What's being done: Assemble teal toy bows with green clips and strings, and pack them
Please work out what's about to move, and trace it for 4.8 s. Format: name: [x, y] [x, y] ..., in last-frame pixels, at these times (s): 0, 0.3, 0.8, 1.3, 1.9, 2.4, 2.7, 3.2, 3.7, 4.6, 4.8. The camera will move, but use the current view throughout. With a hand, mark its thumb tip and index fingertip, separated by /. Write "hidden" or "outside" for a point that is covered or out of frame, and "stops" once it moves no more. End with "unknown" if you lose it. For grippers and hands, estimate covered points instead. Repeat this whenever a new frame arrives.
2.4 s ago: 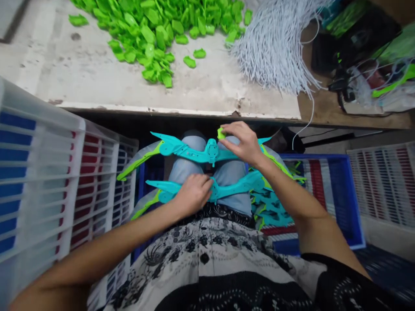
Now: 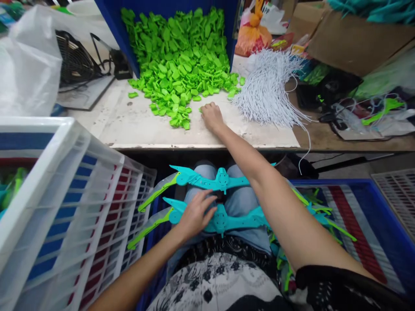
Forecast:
teal toy bow with green tips: [220, 219] [220, 219] [220, 219] [220, 219] [220, 219] [220, 219] [221, 217] [221, 214] [224, 217] [219, 213] [216, 208]
small green clip: [202, 110] [217, 124] [225, 128] [223, 179] stops
small green clip: [196, 98] [196, 98] [196, 98] [196, 98] [196, 98] [208, 105] [215, 115] [225, 136] [225, 217] [221, 216] [219, 210]
left hand: [215, 209]/[219, 198] [217, 180]/[216, 172] [225, 176]/[223, 176] [227, 166]/[222, 174] [226, 176]/[221, 177] [224, 174]/[224, 168] [221, 217]/[221, 203] [222, 213]/[221, 196] [224, 203]/[224, 204] [224, 208]/[221, 198] [219, 203]/[216, 195]
right hand: [204, 113]/[201, 112] [217, 124]/[215, 122] [225, 132]/[222, 130] [223, 186]/[221, 181] [221, 186]/[220, 165] [211, 109]/[207, 107] [215, 117]/[212, 113] [229, 140]/[225, 139] [227, 223]/[222, 216] [218, 221]/[216, 196] [233, 192]/[230, 185]

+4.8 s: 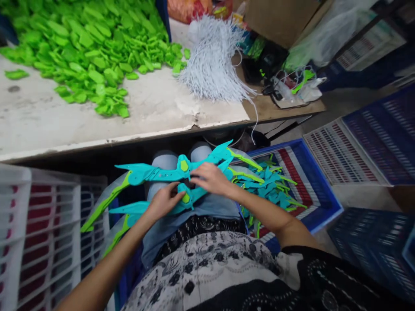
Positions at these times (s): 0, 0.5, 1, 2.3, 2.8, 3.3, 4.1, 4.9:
teal toy bow with green tips: [185, 197] [183, 196] [179, 199] [187, 199] [182, 211] stops
white elastic string: [257, 118] [255, 118] [254, 135] [210, 209] [207, 214] [205, 218] stops
white elastic string: hidden hidden hidden hidden hidden [249, 94] [256, 129] [256, 130]
left hand: [185, 191]/[182, 184] [217, 182]/[218, 179] [248, 188]/[248, 185] [176, 226]/[172, 232] unknown
right hand: [196, 176]/[193, 170] [249, 140]/[249, 141] [264, 184]/[262, 185] [260, 194]/[274, 180] [259, 154]/[255, 153] [246, 93]/[252, 105] [262, 173]/[259, 174] [258, 171]/[255, 170]

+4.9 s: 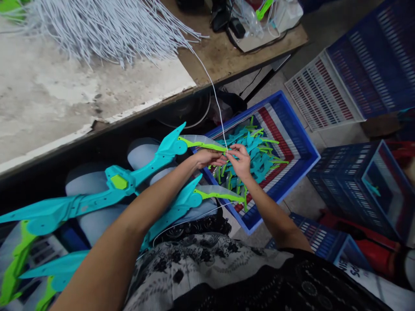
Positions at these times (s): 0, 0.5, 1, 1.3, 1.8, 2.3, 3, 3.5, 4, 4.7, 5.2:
teal toy bow with green tips: [120, 185] [120, 185] [124, 184] [109, 197] [117, 186] [108, 195] [53, 240] outside outside hidden hidden
white elastic string: [217, 99] [223, 124] [144, 199] [123, 240] [31, 301] outside outside outside outside hidden hidden
left hand: [225, 156]/[226, 156] [200, 163]/[201, 167] outside [49, 270]/[59, 255] outside outside outside outside outside unknown
right hand: [227, 153]/[225, 153] [225, 155]/[230, 141] [225, 149]/[228, 135] [114, 194]/[102, 187] [89, 204]/[60, 200] [91, 204]/[78, 196] [65, 212]/[49, 205] outside unknown

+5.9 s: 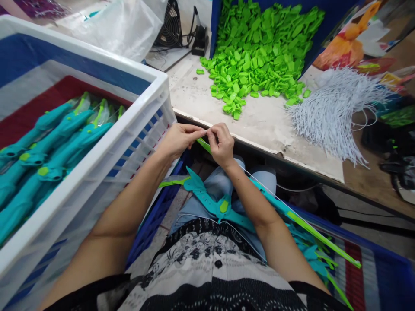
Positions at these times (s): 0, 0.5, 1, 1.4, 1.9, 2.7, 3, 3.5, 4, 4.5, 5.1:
teal toy bow with green tips: [267, 194] [262, 195] [253, 196] stops
teal toy bow with green tips: [223, 209] [223, 209] [223, 209] [223, 209] [227, 206] [231, 231] [231, 231] [228, 237] [225, 238] [227, 228] [226, 232]
white elastic string: [230, 224] [230, 224] [217, 220] [218, 221] [204, 253] [193, 238] [194, 235] [199, 234] [200, 233] [216, 210] [219, 237]
white elastic string: [268, 190] [258, 192] [250, 225] [237, 220] [237, 225] hidden hidden hidden hidden hidden hidden
left hand: [207, 132]/[206, 134] [187, 192]/[187, 188] [181, 217]/[181, 220] [185, 216]/[184, 216] [169, 218]/[165, 232] [160, 179]/[160, 178] [161, 176]/[163, 175] [165, 173]/[164, 167] [166, 172]/[166, 166] [182, 162]/[187, 164] [165, 153]/[161, 154]
right hand: [210, 131]/[208, 136] [199, 140]/[197, 143] [177, 182]/[175, 182] [191, 168]/[185, 165] [169, 183]/[163, 179] [181, 189]/[176, 178] [180, 189]/[176, 177] [178, 191]/[174, 178] [168, 166]/[171, 168] [217, 116]/[210, 120] [169, 164]/[168, 168]

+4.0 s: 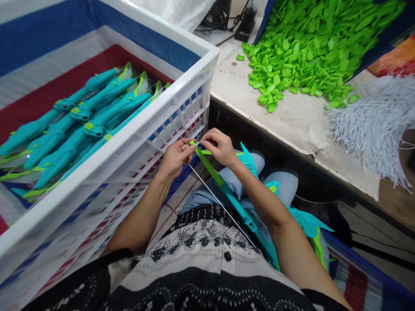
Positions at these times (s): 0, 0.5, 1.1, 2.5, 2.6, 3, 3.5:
teal toy bow with green tips: [272, 190] [272, 190] [272, 190] [272, 190] [272, 190] [272, 190] [270, 199]
teal toy bow with green tips: [246, 218] [247, 210] [249, 210] [246, 210] [246, 211] [253, 205] [249, 212]
white elastic string: [224, 207] [240, 192] [252, 211] [248, 214] [249, 215] [261, 199] [260, 195]
left hand: [198, 146]/[196, 143] [214, 141]/[217, 144] [204, 127]/[199, 127] [211, 136]/[205, 139] [211, 137]/[207, 140] [194, 141]/[197, 137] [249, 199]/[254, 196]
right hand: [200, 141]/[201, 144] [258, 101]/[247, 105] [204, 138]/[202, 142] [212, 135]/[209, 139] [213, 135]/[211, 140] [232, 139]/[228, 141] [261, 196]/[261, 179]

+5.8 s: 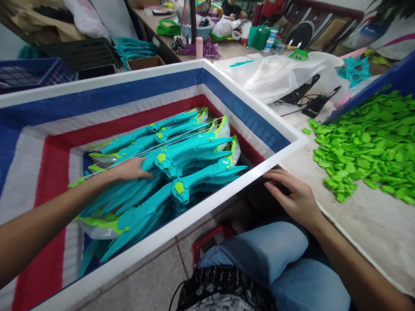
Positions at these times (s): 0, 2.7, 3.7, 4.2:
teal toy bow with green tips: hidden outside outside [310, 273]
left hand: [158, 172]/[152, 164] outside [278, 269]/[274, 258] [267, 216]/[259, 208]

